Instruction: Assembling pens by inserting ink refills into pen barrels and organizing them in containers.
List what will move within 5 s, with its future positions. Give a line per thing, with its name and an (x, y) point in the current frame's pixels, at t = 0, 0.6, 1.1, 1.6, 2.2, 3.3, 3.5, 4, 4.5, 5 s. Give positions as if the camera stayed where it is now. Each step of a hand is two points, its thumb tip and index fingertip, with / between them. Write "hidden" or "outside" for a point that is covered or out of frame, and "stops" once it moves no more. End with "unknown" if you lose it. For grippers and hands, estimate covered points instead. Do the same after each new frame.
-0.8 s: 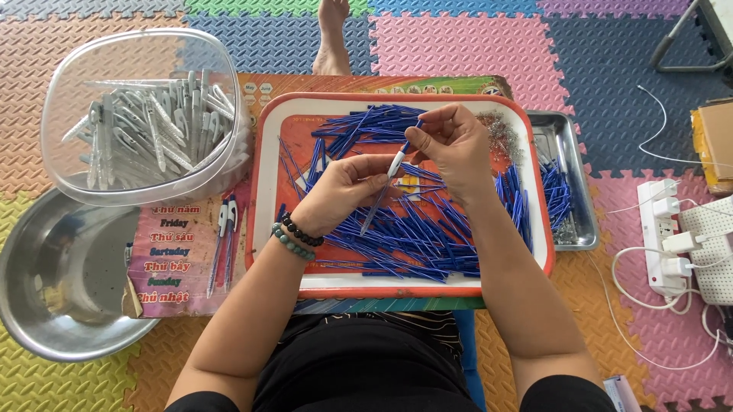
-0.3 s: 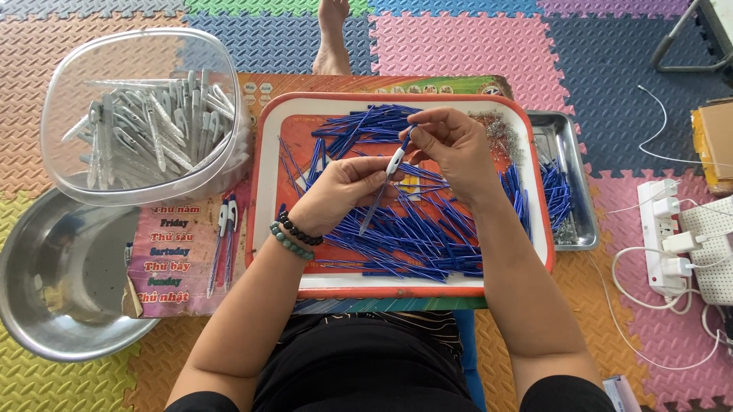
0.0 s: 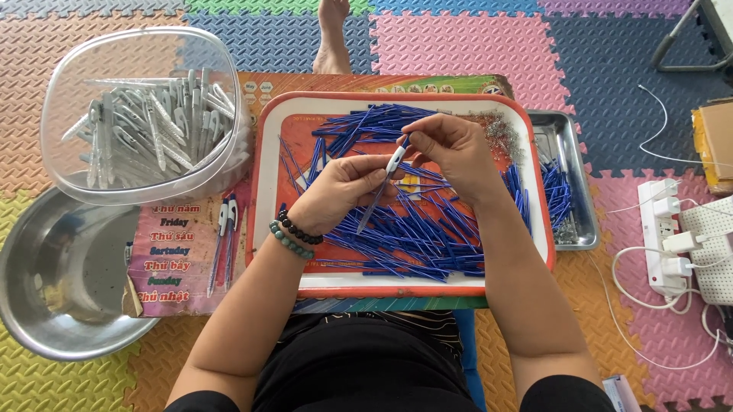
white and clear pen: (381, 188) (379, 190) (368, 187) (236, 207) hidden hidden (229, 237) stops
white and clear pen barrel: hidden hidden hidden hidden hidden (350, 147) (388, 185) (386, 190) (383, 190) (376, 185)
left hand: (380, 171)/(395, 157) (379, 172)/(392, 158) (374, 168)/(383, 150) (237, 219)/(235, 190) (238, 198)/(230, 184) (347, 167)/(349, 125) (382, 196)/(393, 162) (379, 203)/(392, 170) (377, 206)/(392, 172) (373, 196)/(384, 161)
right hand: (411, 135)/(408, 130) (406, 142)/(405, 143) (414, 143)/(416, 135) (467, 163)/(467, 162) (390, 181)/(393, 176) (411, 130)/(418, 119) (427, 120)/(433, 113) (410, 133)/(413, 129) (407, 137)/(410, 132) (399, 142)/(399, 143)

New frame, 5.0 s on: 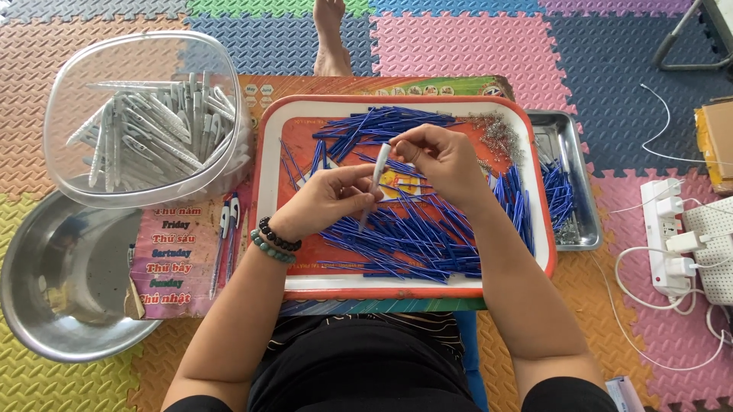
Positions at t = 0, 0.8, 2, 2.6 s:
white and clear pen barrel: (373, 187) (374, 204) (342, 151) (347, 161)
blue ink refill: hidden (438, 127) (343, 159) (346, 168)
left hand: (371, 198)/(382, 163) (368, 215)/(383, 183) (342, 166)/(343, 129) (346, 174)/(351, 135)
right hand: (396, 145)/(396, 145) (483, 94)/(477, 99) (361, 185)/(363, 180) (389, 164)/(387, 157)

